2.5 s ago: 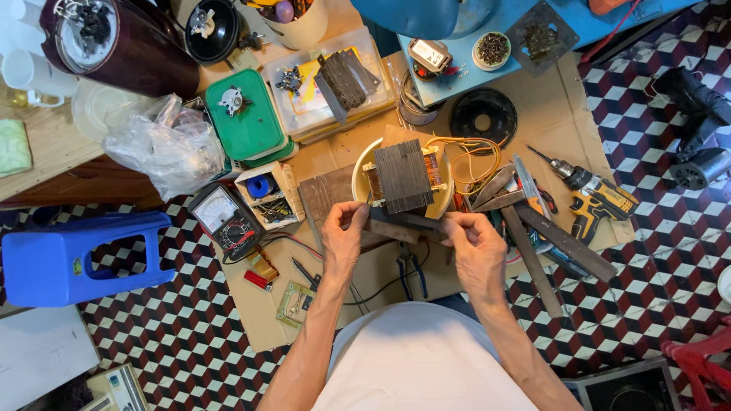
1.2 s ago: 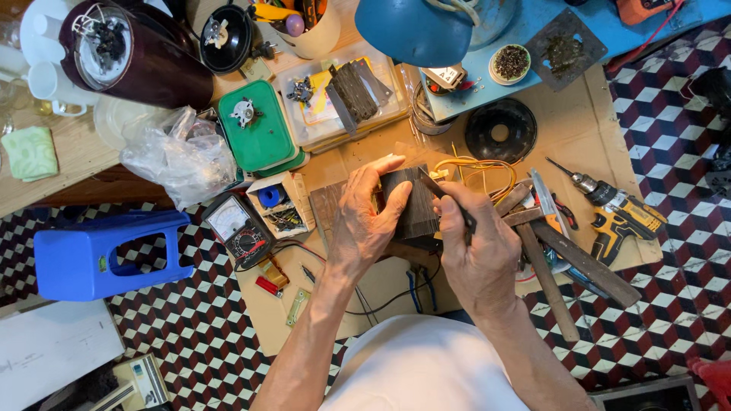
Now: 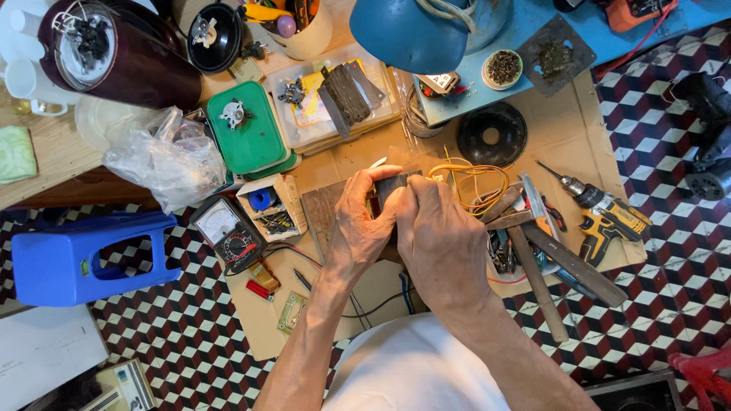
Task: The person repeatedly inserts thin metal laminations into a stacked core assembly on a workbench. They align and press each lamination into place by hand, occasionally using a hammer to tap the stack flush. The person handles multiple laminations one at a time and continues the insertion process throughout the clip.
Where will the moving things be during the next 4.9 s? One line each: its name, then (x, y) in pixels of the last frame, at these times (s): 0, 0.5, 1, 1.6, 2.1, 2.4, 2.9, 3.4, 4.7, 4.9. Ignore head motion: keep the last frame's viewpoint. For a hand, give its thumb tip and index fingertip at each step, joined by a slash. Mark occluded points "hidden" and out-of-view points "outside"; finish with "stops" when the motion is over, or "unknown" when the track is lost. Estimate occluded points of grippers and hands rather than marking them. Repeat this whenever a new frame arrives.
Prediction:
laminated transformer core with coil and yellow wires: (394, 196) (396, 208) (404, 218) (408, 213) stops
thin dark metal lamination strip: hidden hidden (394, 254) (394, 254) (397, 257) (395, 253) (396, 281) (434, 296) (442, 211) (439, 214)
left hand: (399, 193)/(393, 169) (392, 204)/(392, 173) (377, 191)/(400, 177) (371, 180)/(398, 178) (360, 260)/(353, 247) (370, 255)/(363, 241) (355, 264)/(347, 249) (391, 289)/(403, 287) (410, 200)/(395, 178) (410, 199)/(395, 177)
right hand: (408, 194)/(416, 185) (391, 191)/(402, 176) (404, 185)/(414, 156) (402, 184)/(412, 164) (443, 257)/(445, 256) (431, 252)/(433, 252) (445, 287)/(447, 278) (450, 308)/(441, 282) (440, 213)/(441, 199) (435, 214)/(437, 200)

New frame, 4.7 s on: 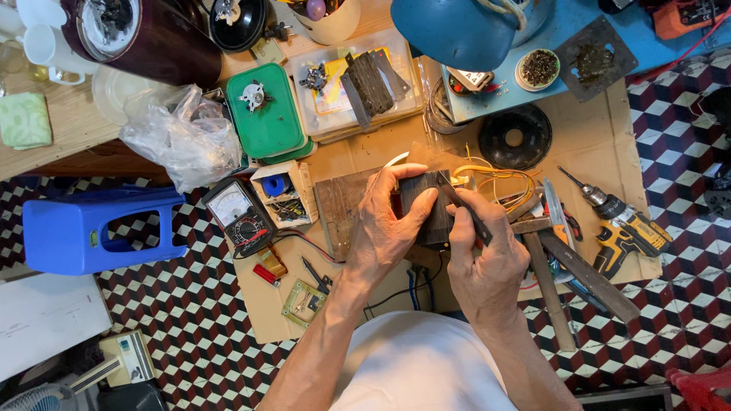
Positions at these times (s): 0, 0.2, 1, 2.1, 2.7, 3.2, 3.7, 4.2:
thin dark metal lamination strip: (465, 210) (462, 212) (454, 209) (431, 193) hidden hidden hidden hidden
left hand: (431, 195)/(418, 171) (431, 194)/(418, 170) (427, 202)/(414, 171) (425, 199)/(409, 166) (425, 202)/(417, 166) (417, 199)/(424, 169) (400, 177)/(429, 172) (391, 160)/(418, 165)
right hand: (462, 212)/(465, 197) (458, 212)/(461, 198) (452, 216)/(458, 202) (431, 224)/(432, 205) (438, 187)/(445, 182) (421, 189)/(440, 165) (437, 178)/(437, 156) (433, 176)/(447, 145)

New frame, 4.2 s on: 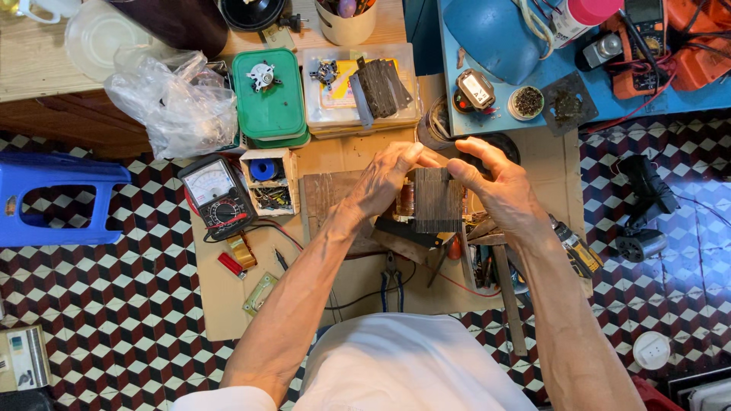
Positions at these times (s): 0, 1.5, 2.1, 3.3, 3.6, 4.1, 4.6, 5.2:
laminated transformer core with coil and yellow wires: (436, 199) (438, 193) (441, 192) (441, 190) (437, 190) (436, 187) (432, 188) (398, 201)
wooden-handled hammer: (505, 280) (515, 269) (487, 244) (481, 236) (465, 221) (461, 222) (494, 221) (530, 164)
left hand: (417, 146)/(431, 159) (445, 223)/(444, 175) (445, 221)/(446, 175) (445, 216)/(447, 169) (447, 216)/(448, 163) (443, 214)/(442, 159) (437, 215)/(438, 168) (374, 261)/(355, 250)
right hand: (452, 167)/(458, 146) (509, 285)/(515, 282) (482, 234)/(485, 198) (482, 226)/(492, 194) (462, 223)/(469, 191) (458, 225)/(465, 193) (492, 228)/(496, 196) (519, 174)/(512, 160)

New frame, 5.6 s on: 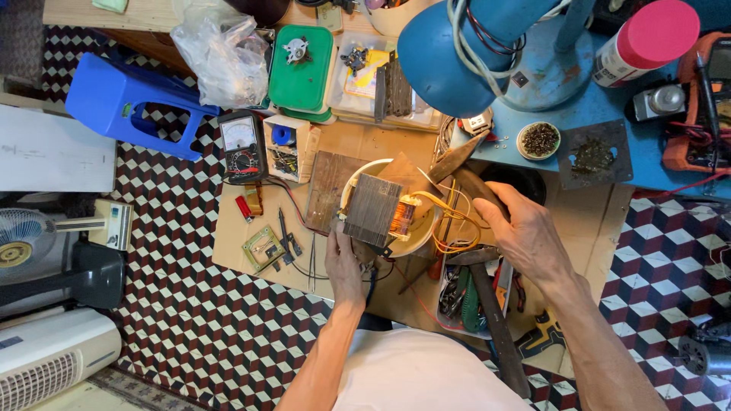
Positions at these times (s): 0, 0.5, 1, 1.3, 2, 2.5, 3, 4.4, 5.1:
laminated transformer core with coil and yellow wires: (373, 210) (373, 216) (357, 213) (363, 209) (365, 207) (362, 207) (357, 210) (358, 209) (363, 206)
wooden-handled hammer: (485, 198) (479, 208) (487, 245) (470, 239) (438, 230) (440, 226) (443, 228) (429, 221) (442, 226)
cream plastic bowl: (388, 208) (388, 211) (373, 206) (379, 203) (374, 205) stops
left hand: (340, 228)/(347, 218) (329, 217)/(350, 221) (334, 195)/(326, 183) (317, 183)/(317, 165) (345, 205)/(321, 186) (341, 205)/(318, 187) (338, 205)/(315, 185) (339, 204)/(318, 183) (344, 201)/(324, 182)
right hand: (481, 203)/(484, 185) (471, 207)/(474, 207) (479, 247)/(473, 244) (463, 237)/(463, 219) (433, 226)/(431, 198) (434, 222)/(435, 193) (437, 222)/(437, 191) (424, 212)/(423, 179) (436, 227)/(435, 199)

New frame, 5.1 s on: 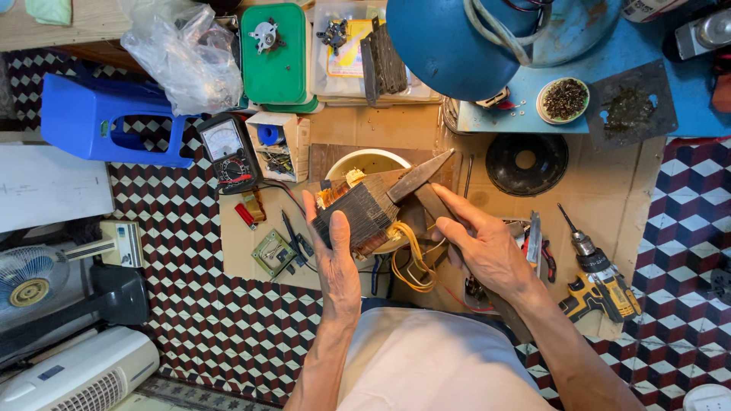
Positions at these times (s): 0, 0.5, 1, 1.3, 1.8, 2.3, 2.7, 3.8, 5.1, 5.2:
laminated transformer core with coil and yellow wires: (356, 215) (362, 215) (346, 215) (346, 215) (362, 221) (353, 224) (344, 230) (344, 230) (340, 235) (336, 235)
wooden-handled hammer: (449, 223) (454, 224) (516, 283) (508, 318) stops
cream plastic bowl: (373, 198) (373, 198) (373, 198) (373, 198) (387, 208) (379, 211) (377, 215) (232, 290) stops
thin dark metal lamination strip: hidden hidden hidden (283, 263) (283, 263) (283, 263) (297, 288) outside (66, 321) (65, 335)
left hand: (332, 218)/(310, 193) (341, 224)/(319, 194) (287, 236)/(285, 216) (300, 190)/(304, 173) (329, 184)/(336, 168) (327, 224)/(342, 216) (327, 231)/(342, 222) (277, 327)/(261, 307) (329, 215)/(336, 199) (326, 217)/(333, 199)
right hand: (442, 224)/(437, 189) (445, 230)/(440, 192) (513, 295)/(524, 272) (430, 310)/(433, 309) (398, 270)/(410, 258) (419, 234)/(416, 206) (420, 254)/(422, 249) (324, 357)/(338, 335) (331, 246)/(332, 219) (330, 245)/(331, 221)

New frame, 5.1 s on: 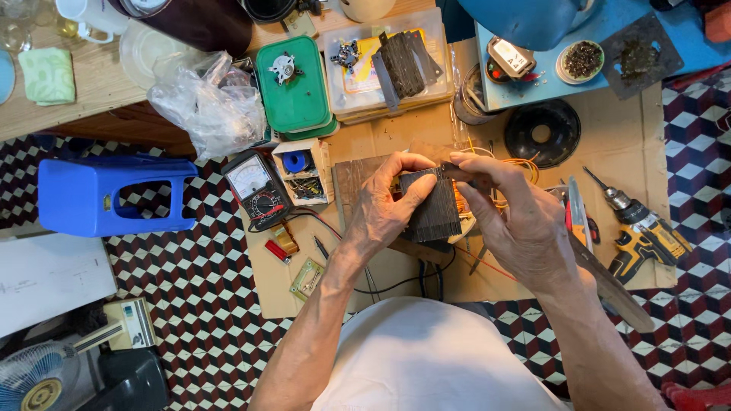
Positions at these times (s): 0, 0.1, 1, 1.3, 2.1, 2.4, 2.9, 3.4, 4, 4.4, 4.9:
thin dark metal lamination strip: (463, 175) (479, 177) (497, 198) (487, 202) (441, 224) (426, 218) (387, 208) hidden hidden hidden hidden
thin dark metal lamination strip: hidden hidden hidden hidden hidden hidden hidden (405, 252) (405, 252) (405, 252) (412, 235)
left hand: (430, 180)/(428, 169) (431, 181)/(429, 167) (430, 176)/(424, 164) (432, 181)/(425, 166) (431, 181)/(421, 168) (431, 181)/(422, 167) (431, 189)/(430, 166) (417, 183)/(431, 177) (416, 168)/(428, 169) (416, 171)/(419, 178) (433, 177)/(428, 176)
right hand: (460, 194)/(469, 162) (458, 194)/(467, 164) (461, 196)/(472, 169) (456, 202)/(469, 175) (449, 206)/(457, 197) (445, 203)/(451, 193) (436, 187)/(451, 173) (437, 178)/(460, 193) (443, 176)/(480, 193) (435, 180)/(481, 216) (442, 242)/(450, 247)

